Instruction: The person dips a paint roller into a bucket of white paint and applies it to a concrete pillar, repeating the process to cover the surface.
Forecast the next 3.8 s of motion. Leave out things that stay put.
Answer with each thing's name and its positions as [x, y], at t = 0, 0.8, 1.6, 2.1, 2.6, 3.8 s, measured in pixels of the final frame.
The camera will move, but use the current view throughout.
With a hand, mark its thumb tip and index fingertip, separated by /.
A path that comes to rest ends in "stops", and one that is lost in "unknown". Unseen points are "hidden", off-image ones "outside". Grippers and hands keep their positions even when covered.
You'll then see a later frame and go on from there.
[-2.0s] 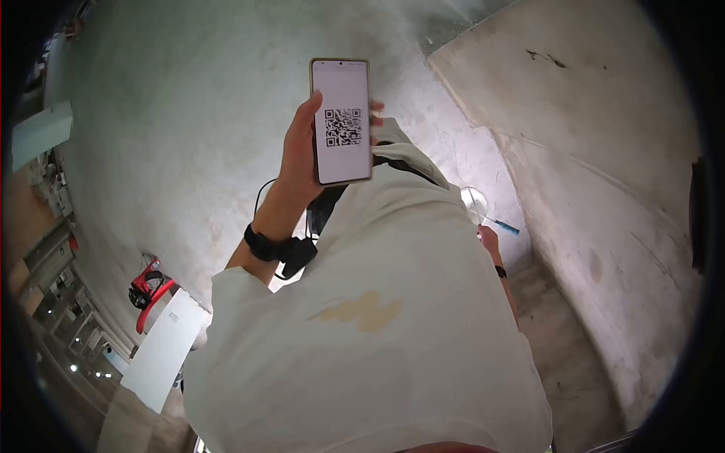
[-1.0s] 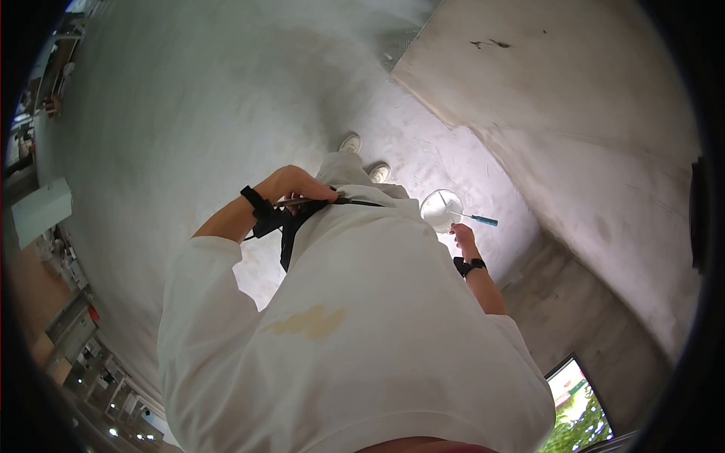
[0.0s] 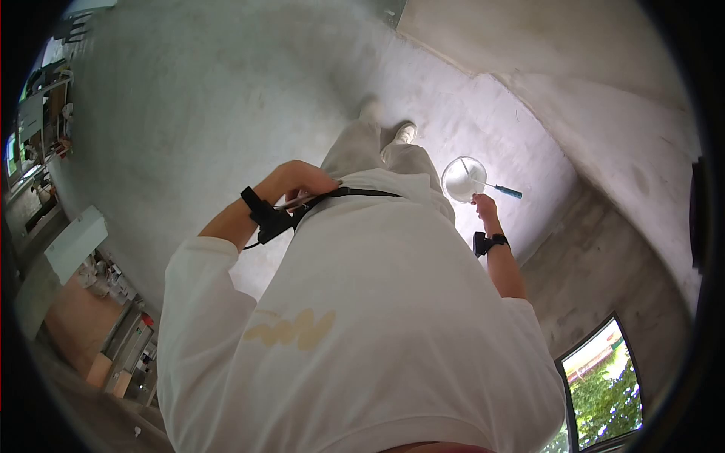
smartphone: [299, 202] hidden [392, 156] [362, 163] hidden hidden
left hand: [333, 185]/[324, 195] [352, 185]/[347, 181] [387, 167]/[399, 148] [365, 161]/[379, 151] [375, 181]/[373, 170] [375, 167]/[372, 167]
right hand: [474, 195]/[472, 201] [476, 195]/[474, 201] [478, 189]/[476, 196] [480, 189]/[478, 195] [481, 188]/[480, 195] [478, 183]/[478, 187]

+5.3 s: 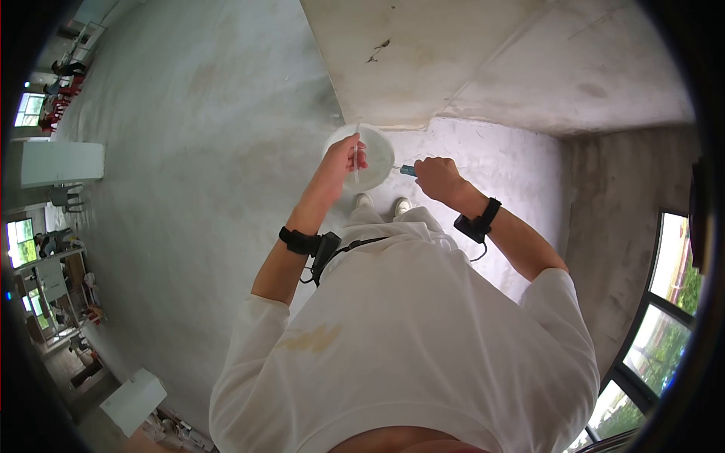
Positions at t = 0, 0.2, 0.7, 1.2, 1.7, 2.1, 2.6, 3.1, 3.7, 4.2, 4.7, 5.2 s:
small white paint bucket: [365, 159] [357, 167] [359, 169] [355, 170] [353, 170] [351, 171] [349, 170] [350, 166] [357, 149] [357, 147] [348, 153] [347, 152]
paint roller with blue handle: [397, 168] [384, 170] [397, 173] [402, 179] [408, 180] [408, 179] [413, 179] [410, 175] [413, 161] [453, 95] hidden hidden
left hand: [354, 135]/[362, 148] [351, 136]/[358, 151] [345, 137]/[353, 153] [333, 134]/[347, 150] [331, 136]/[346, 151] [331, 133]/[347, 150] [326, 132]/[343, 148] [323, 129]/[341, 146] [320, 115]/[341, 130] [320, 118]/[341, 134] [322, 116]/[337, 133] [314, 125]/[330, 138]
right hand: [416, 184]/[425, 173] [394, 180]/[408, 174] [422, 182]/[435, 182] [427, 197]/[438, 205] [433, 205]/[444, 210] [432, 206]/[444, 210] [436, 205]/[448, 209] [431, 205]/[441, 203] [432, 186]/[440, 188] [473, 146]/[467, 155] unknown

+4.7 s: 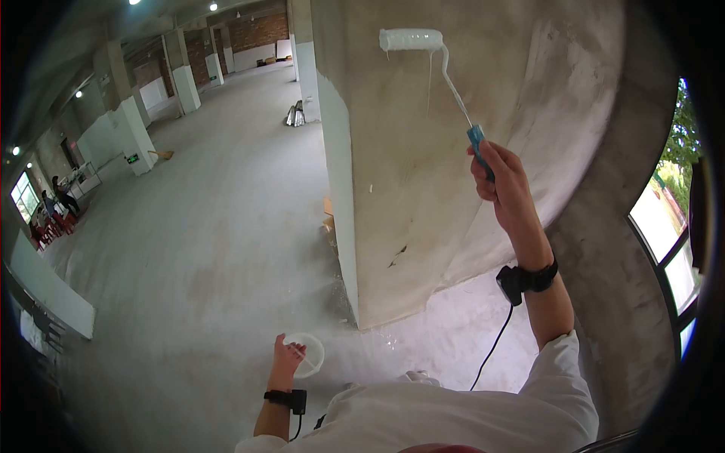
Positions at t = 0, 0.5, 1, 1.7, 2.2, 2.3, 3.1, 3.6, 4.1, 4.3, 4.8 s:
small white paint bucket: [304, 354] [305, 353] [308, 355] [304, 355] [308, 356] [307, 358] [309, 356] [306, 368] [303, 375] [305, 370] [306, 365]
paint roller with blue handle: [458, 99] [454, 89] [428, 92] [427, 145] [425, 89] [422, 90] [418, 143] [418, 184] [410, 153] [405, 132] [403, 143]
left hand: [282, 333]/[294, 343] [280, 339]/[292, 346] [282, 342]/[294, 349] [279, 345]/[290, 351] [283, 347]/[290, 353] [284, 350]/[291, 356] [289, 350]/[293, 357] [286, 362]/[291, 369] [283, 370]/[289, 376] [284, 364]/[290, 370] [288, 359]/[292, 367]
right hand: [486, 143]/[474, 156] [473, 121]/[467, 132] [444, 124]/[438, 136] [437, 174]/[432, 182] [434, 118]/[429, 129] [430, 119]/[427, 132] [426, 172]/[425, 184] [425, 210]/[425, 220] [418, 180]/[419, 191] [413, 158]/[413, 171] [410, 170]/[409, 183]

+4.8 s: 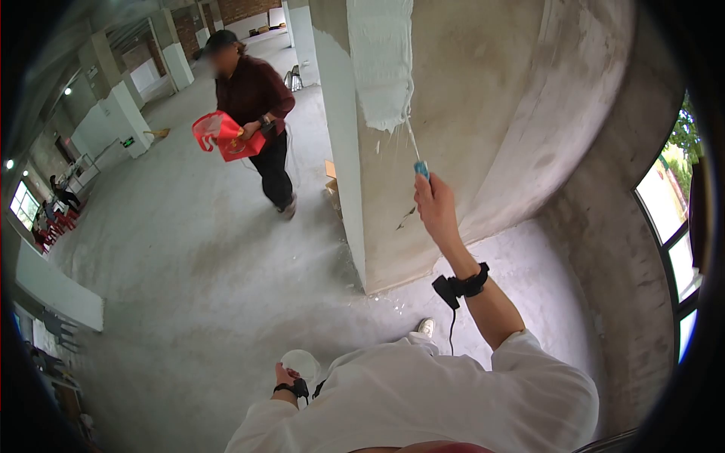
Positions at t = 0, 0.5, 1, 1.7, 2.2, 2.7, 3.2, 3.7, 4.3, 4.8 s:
paint roller with blue handle: [412, 139] [432, 64] [423, 118] [410, 197] [402, 126] [403, 157] [409, 55] [420, 75] [420, 89] [409, 35]
right hand: [421, 178]/[418, 193] [441, 104]/[438, 121] [431, 158]/[430, 174] [418, 229]/[421, 241] [412, 164]/[410, 179] [408, 192]/[407, 206] [417, 90]/[416, 107] [427, 116]/[425, 132] [431, 127]/[430, 143] [421, 76]/[420, 92]

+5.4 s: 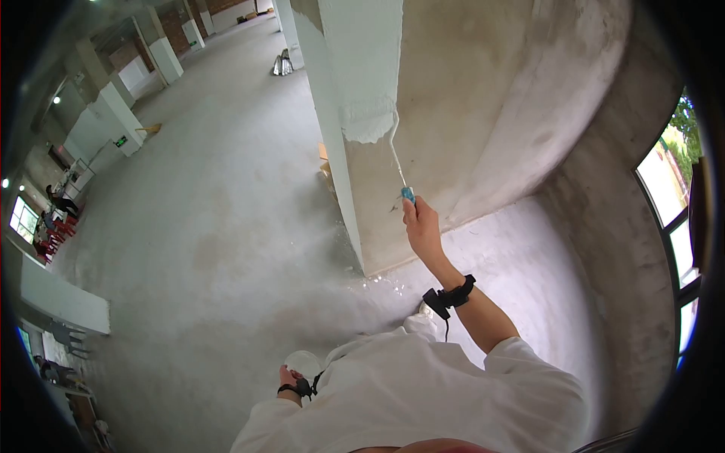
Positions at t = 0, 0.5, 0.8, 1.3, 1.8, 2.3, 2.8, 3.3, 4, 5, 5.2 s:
paint roller with blue handle: [400, 168] [400, 205] [397, 214] [393, 176] [395, 200] [390, 228] [396, 215] [426, 158] [412, 216] [429, 176] [425, 186]
right hand: [408, 201]/[410, 212] [408, 233]/[411, 245] [406, 243]/[409, 255] [400, 210]/[400, 223] [402, 229]/[403, 240] [399, 250]/[401, 262] [406, 242]/[406, 254] [439, 195]/[438, 205] [423, 240]/[425, 250] [444, 213]/[439, 224] [439, 220]/[435, 230]

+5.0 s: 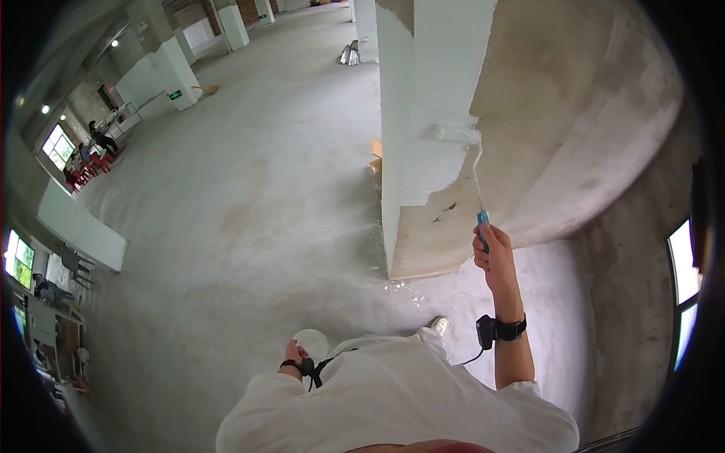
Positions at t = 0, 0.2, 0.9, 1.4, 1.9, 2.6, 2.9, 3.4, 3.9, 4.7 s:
small white paint bucket: [310, 345] [310, 345] [311, 345] [314, 344] [308, 353] [320, 346] [321, 349] [322, 348] [308, 348] [307, 322]
paint roller with blue handle: [478, 189] [472, 198] [446, 236] [441, 234] [435, 236] [437, 236] [437, 235] [437, 235] [430, 238] [423, 244]
left hand: [293, 340]/[296, 347] [295, 340]/[297, 347] [294, 340]/[295, 348] [298, 339]/[299, 346] [308, 352]/[306, 361] [317, 353]/[320, 361] [316, 357]/[319, 362] [320, 361]/[318, 361] [301, 351]/[305, 358] [302, 322]/[306, 330]
right hand: [484, 224]/[478, 234] [478, 230]/[473, 239] [447, 259]/[452, 267] [441, 259]/[445, 268] [438, 258]/[445, 264] [439, 257]/[444, 265] [440, 257]/[445, 265] [441, 256]/[444, 264] [439, 255]/[440, 264] [437, 257]/[435, 266]

